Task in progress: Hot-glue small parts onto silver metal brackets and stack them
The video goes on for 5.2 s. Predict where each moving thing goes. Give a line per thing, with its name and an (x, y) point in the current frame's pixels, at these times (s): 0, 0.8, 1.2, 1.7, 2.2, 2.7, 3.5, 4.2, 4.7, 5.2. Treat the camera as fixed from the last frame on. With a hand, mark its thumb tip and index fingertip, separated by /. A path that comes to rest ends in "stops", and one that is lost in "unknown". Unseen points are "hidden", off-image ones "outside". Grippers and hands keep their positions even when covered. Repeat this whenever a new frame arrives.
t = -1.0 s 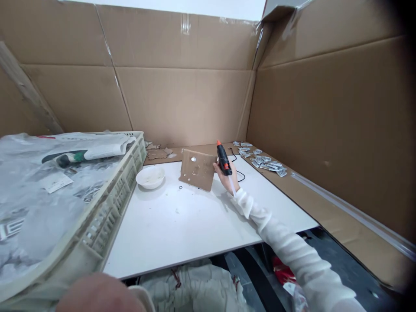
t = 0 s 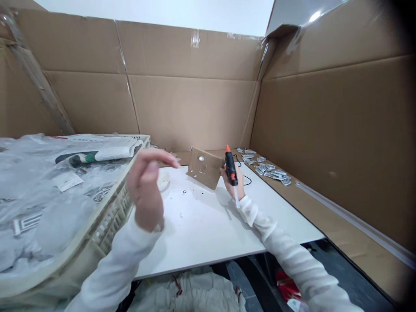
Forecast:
square cardboard piece: (205, 167) (200, 166) (195, 169) (193, 169) (190, 171) (182, 171) (190, 211) (191, 215) stops
black and orange hot glue gun: (231, 166) (235, 166) (228, 168) (227, 170) (223, 170) (220, 174) (211, 199) (206, 205) stops
left hand: (159, 163)/(173, 163) (189, 175)/(190, 171) (184, 172)/(183, 169) (182, 172)/(182, 171) (181, 173)/(183, 170) (175, 170)/(174, 168) (191, 196)/(194, 193) (192, 199)/(196, 196) stops
right hand: (221, 170)/(224, 170) (224, 168)/(226, 171) (217, 172)/(220, 173) (216, 173)/(219, 174) (213, 176)/(216, 176) (214, 178)/(214, 181) (211, 193)/(213, 206) (204, 198)/(215, 213) stops

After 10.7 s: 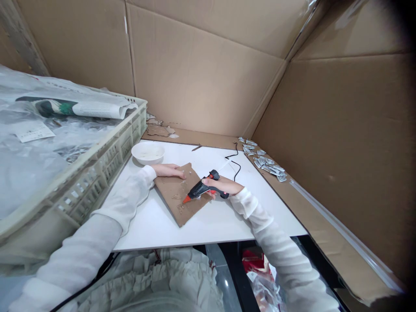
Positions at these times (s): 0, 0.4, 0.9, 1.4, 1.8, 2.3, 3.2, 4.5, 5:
square cardboard piece: (181, 194) (182, 194) (182, 194) (182, 194) (182, 194) (182, 194) (185, 173) (192, 166) (194, 168)
black and orange hot glue gun: (202, 186) (202, 186) (201, 186) (202, 186) (202, 186) (204, 186) (216, 169) (233, 152) (229, 155)
left hand: (187, 178)/(189, 179) (187, 179)/(189, 179) (187, 179)/(189, 179) (187, 179)/(189, 179) (187, 179)/(189, 180) (187, 179)/(189, 179) (186, 164)/(185, 164) (188, 159)/(186, 157) (187, 155)/(188, 156)
right hand: (201, 181)/(210, 195) (201, 181)/(209, 193) (201, 181)/(210, 194) (201, 181)/(210, 193) (202, 180)/(211, 193) (203, 180)/(210, 193) (222, 159)/(218, 180) (225, 153)/(223, 155) (217, 158)/(218, 157)

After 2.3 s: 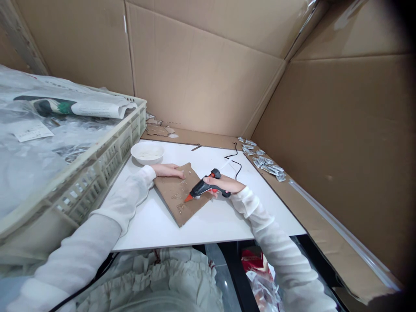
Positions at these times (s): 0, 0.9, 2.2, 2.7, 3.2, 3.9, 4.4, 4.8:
square cardboard piece: (181, 194) (185, 173) (192, 166) (193, 167) stops
black and orange hot glue gun: (203, 185) (216, 168) (233, 152) (228, 155) (226, 156) (224, 156) stops
left hand: (187, 179)/(189, 179) (186, 164)/(184, 164) (188, 158)/(186, 157) (187, 155)/(187, 156) stops
right hand: (203, 179)/(210, 193) (221, 159)/(217, 179) (224, 153)/(223, 154) (217, 158)/(218, 157) (215, 159)/(215, 161) (214, 161)/(214, 161) stops

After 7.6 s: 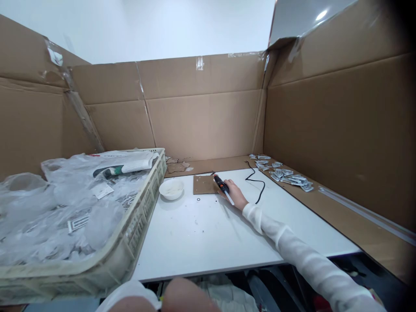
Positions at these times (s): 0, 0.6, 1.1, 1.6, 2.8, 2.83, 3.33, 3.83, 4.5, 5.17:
black and orange hot glue gun: (220, 184) (186, 192) (214, 184) (221, 180) (221, 179) (221, 179) (220, 180) (218, 184) (224, 178) (222, 182)
thin clear plastic bag: (79, 223) (79, 223) (79, 223) (70, 197) (213, 227) (213, 226) (211, 210) (199, 207) (190, 176) (19, 185)
bunch of silver metal brackets: (79, 224) (79, 224) (79, 224) (72, 199) (212, 232) (212, 232) (208, 218) (198, 214) (197, 208) (197, 208)
right hand: (220, 191)/(222, 188) (190, 198)/(188, 196) (211, 192)/(211, 188) (216, 186)/(218, 184) (220, 186)/(219, 183) (220, 186)/(219, 183) (219, 188)/(217, 183) (218, 190)/(216, 187) (222, 181)/(223, 182) (218, 187)/(220, 186)

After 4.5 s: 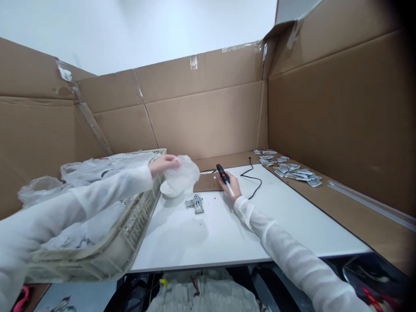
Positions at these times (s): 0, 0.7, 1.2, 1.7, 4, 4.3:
thin clear plastic bag: (183, 174) (40, 186) (25, 198) (25, 198) (25, 198) hidden
clear plastic bag of silver brackets: hidden (75, 220) (75, 220) (75, 220) (92, 211) (81, 187)
left hand: (181, 165)/(181, 166) (28, 194)/(17, 195) (75, 217)/(75, 222) (63, 194)/(63, 197) (91, 215)/(88, 218) (83, 190)/(77, 193)
right hand: (221, 178)/(222, 178) (216, 184)/(220, 183) stops

